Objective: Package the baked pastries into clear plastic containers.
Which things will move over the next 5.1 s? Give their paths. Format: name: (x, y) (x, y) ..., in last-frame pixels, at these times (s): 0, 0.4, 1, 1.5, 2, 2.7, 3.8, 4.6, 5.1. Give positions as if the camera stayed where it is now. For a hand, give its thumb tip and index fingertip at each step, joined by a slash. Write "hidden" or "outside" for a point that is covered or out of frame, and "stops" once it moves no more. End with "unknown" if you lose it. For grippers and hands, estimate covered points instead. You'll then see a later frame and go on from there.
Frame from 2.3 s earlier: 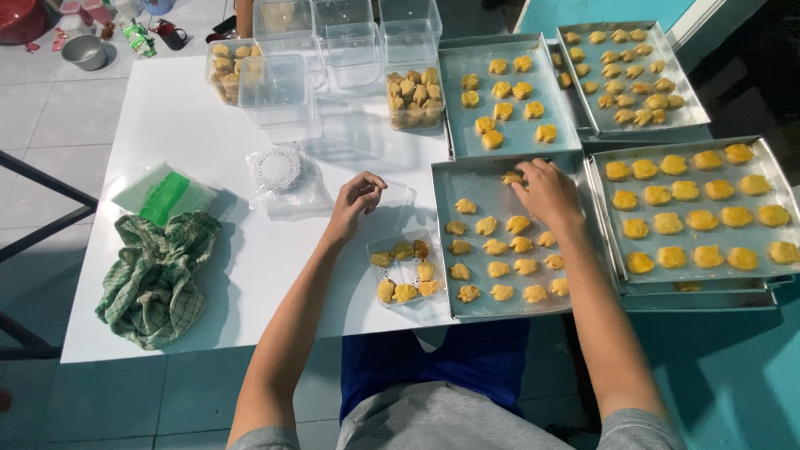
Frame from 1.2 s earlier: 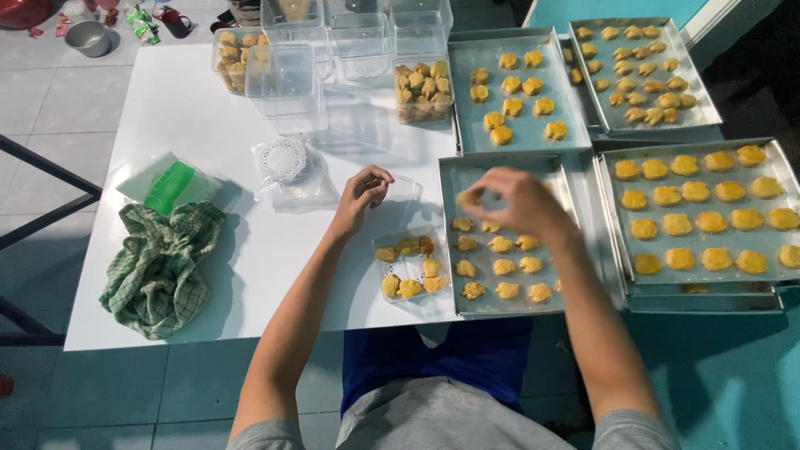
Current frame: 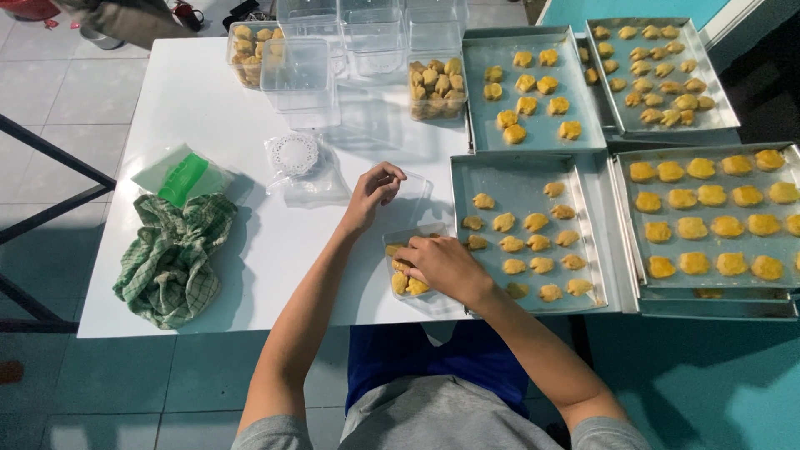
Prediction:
small oval golden pastry: (401, 264) (402, 263) (530, 180) (525, 193) (525, 193) hidden (523, 190) (518, 192) (517, 193)
plump golden pastry: (400, 283) (400, 283) (400, 283) (400, 283) (401, 282) (463, 208) (493, 188) stops
right hand: (405, 272)/(401, 257) (403, 269)/(399, 254) (529, 185)/(534, 172) (425, 262)/(416, 251) (403, 294)/(398, 274) (466, 217)/(458, 203) (524, 200)/(524, 186) (526, 202)/(526, 182) (539, 261)/(533, 247)

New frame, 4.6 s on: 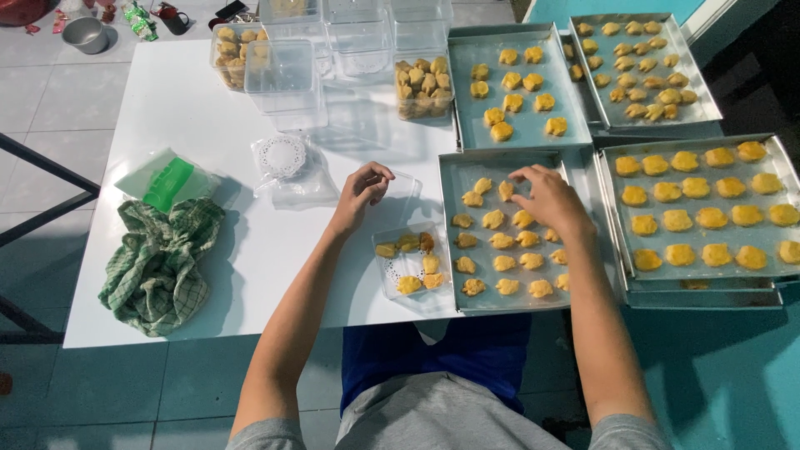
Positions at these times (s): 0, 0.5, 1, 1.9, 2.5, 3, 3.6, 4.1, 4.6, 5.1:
round golden pastry: (504, 262) (504, 262) (501, 262) (447, 257) (389, 279) (389, 278) (391, 284) stops
left hand: (385, 184)/(393, 177) (385, 186)/(392, 178) (385, 184)/(392, 177) (385, 185)/(393, 178) (384, 186)/(393, 178) (386, 185)/(393, 179) (387, 186)/(393, 179) (389, 186)/(392, 181) (406, 339)/(375, 233) (406, 311)/(372, 230)
right hand: (514, 200)/(514, 180) (529, 258)/(523, 245) (505, 270)/(498, 255) (452, 269)/(444, 245) (390, 284)/(387, 270) (389, 286)/(395, 273) (396, 267)/(395, 266) (491, 253)/(488, 240) (475, 260)/(468, 252) (390, 290)/(393, 273)

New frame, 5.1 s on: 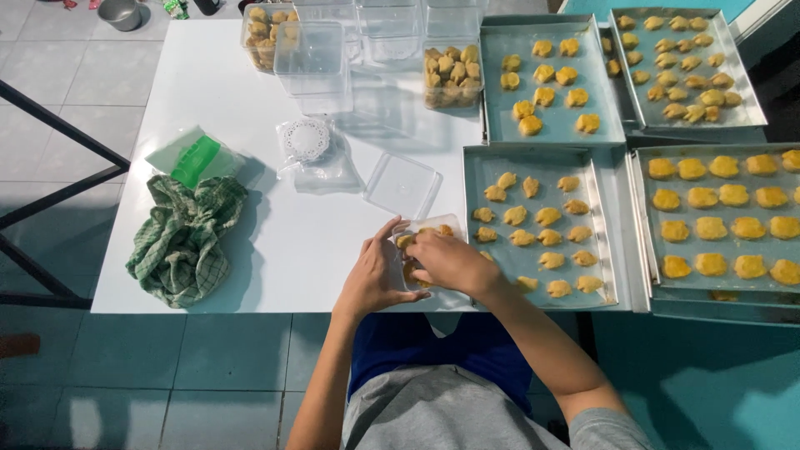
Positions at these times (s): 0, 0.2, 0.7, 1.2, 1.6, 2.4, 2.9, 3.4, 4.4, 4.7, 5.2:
small clear plastic container with doily: (426, 252) (426, 252) (427, 252) (430, 253) (434, 250) (430, 249) (431, 250) (431, 259) (423, 237) stops
round golden pastry: (410, 271) (410, 270) (417, 263) (423, 242) (480, 230) (485, 233) (484, 231) (451, 246) (445, 243) (445, 242) (437, 248)
left hand: (426, 298)/(397, 214) (426, 301)/(400, 218) (423, 301)/(401, 227) (431, 304)/(409, 242) (426, 276)/(420, 262) (417, 269)/(426, 251) (431, 273)/(421, 255) (416, 308)/(411, 272) (416, 276)/(408, 258) stops
right hand: (411, 276)/(415, 260) (411, 277)/(412, 258) (415, 266)/(417, 256) (425, 250)/(419, 237) (484, 236)/(474, 222) (489, 238)/(481, 225) (488, 237)/(480, 224) (457, 254)/(447, 241) (450, 249)/(441, 237) (450, 248)/(441, 237) (441, 252)/(440, 247)

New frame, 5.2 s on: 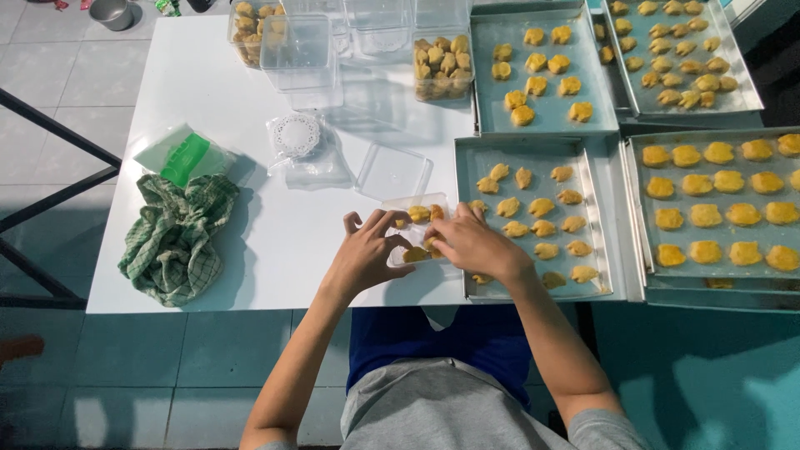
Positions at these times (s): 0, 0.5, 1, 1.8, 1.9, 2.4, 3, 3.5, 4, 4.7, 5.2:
round golden pastry: (431, 243) (428, 242) (431, 237) (422, 222) (411, 225) (396, 242) (396, 244) (395, 245) (400, 250) stops
left hand: (412, 269)/(404, 251) (413, 268)/(401, 256) (414, 264)/(401, 248) (407, 271)/(378, 189) (406, 277)/(368, 194) (407, 269)/(384, 199) (405, 265)/(385, 200) (404, 265)/(385, 201) (406, 266)/(386, 203) (408, 271)/(387, 211) (406, 270)/(388, 210)
right hand: (436, 247)/(435, 241) (432, 245)/(431, 237) (432, 238)/(432, 234) (425, 223)/(420, 215) (415, 221)/(403, 210) (396, 238)/(393, 228) (398, 240)/(396, 238) (397, 247)/(396, 239) (418, 221)/(409, 213) (498, 226)/(488, 214) (494, 222)/(484, 212)

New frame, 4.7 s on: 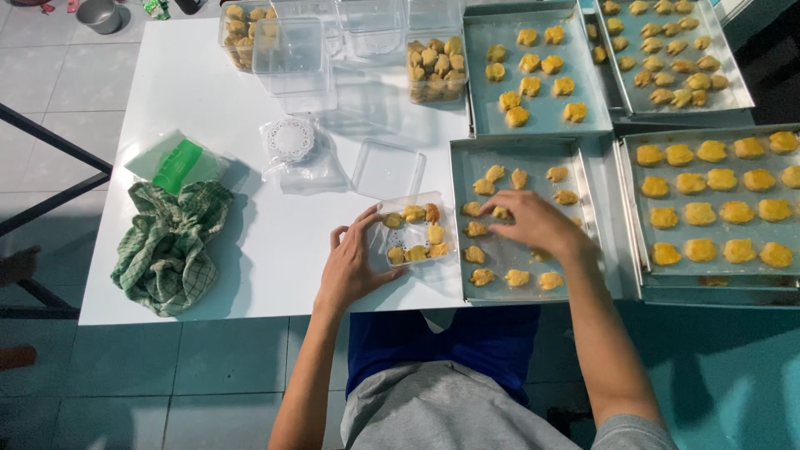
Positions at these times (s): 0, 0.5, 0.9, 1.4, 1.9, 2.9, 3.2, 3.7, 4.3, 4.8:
small browned golden pastry: (471, 209) (471, 209) (469, 209) (429, 212) (393, 231) stops
left hand: (403, 275)/(381, 216) (401, 274)/(382, 215) (401, 274)/(381, 215) (403, 274)/(381, 214) (402, 275)/(382, 215) (403, 275)/(381, 215) (402, 273)/(382, 214) (403, 275)/(381, 214) (404, 273)/(377, 209) (407, 274)/(369, 199)
right hand: (492, 228)/(482, 217) (488, 225)/(478, 215) (472, 215)/(467, 204) (424, 220)/(430, 206) (401, 237)/(400, 224) (400, 232)/(399, 233) (399, 232)/(402, 235) (407, 224)/(405, 234) (439, 214)/(424, 203) (514, 217)/(515, 198)

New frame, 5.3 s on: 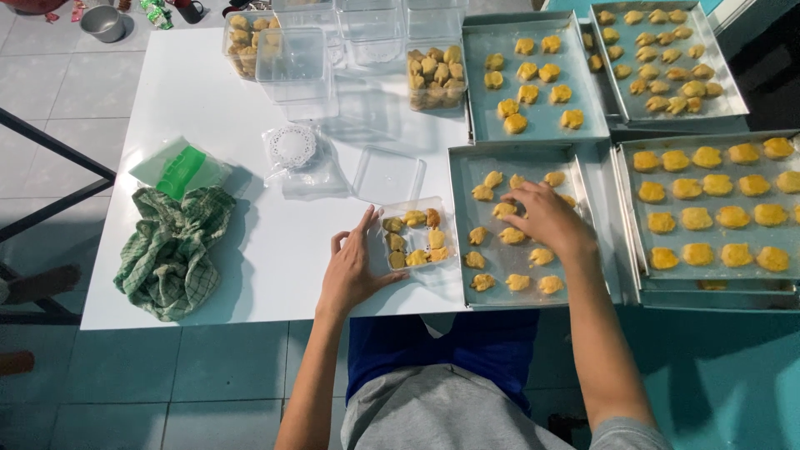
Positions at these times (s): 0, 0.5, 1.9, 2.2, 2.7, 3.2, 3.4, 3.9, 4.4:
small yellow pastry: (482, 193) (481, 196) (412, 237) stops
left hand: (407, 280)/(371, 206) (408, 278)/(372, 206) (407, 278)/(375, 208) (407, 277)/(376, 209) (406, 278)/(377, 210) (405, 277)/(379, 209) (401, 275)/(385, 218) stops
right hand: (504, 219)/(506, 201) (480, 205)/(480, 189) (419, 237)/(413, 229) (419, 242)/(415, 232) (423, 243)/(418, 239) (428, 246)/(418, 252) (429, 236)/(425, 232) (423, 238)/(420, 226) (423, 241)/(418, 230)

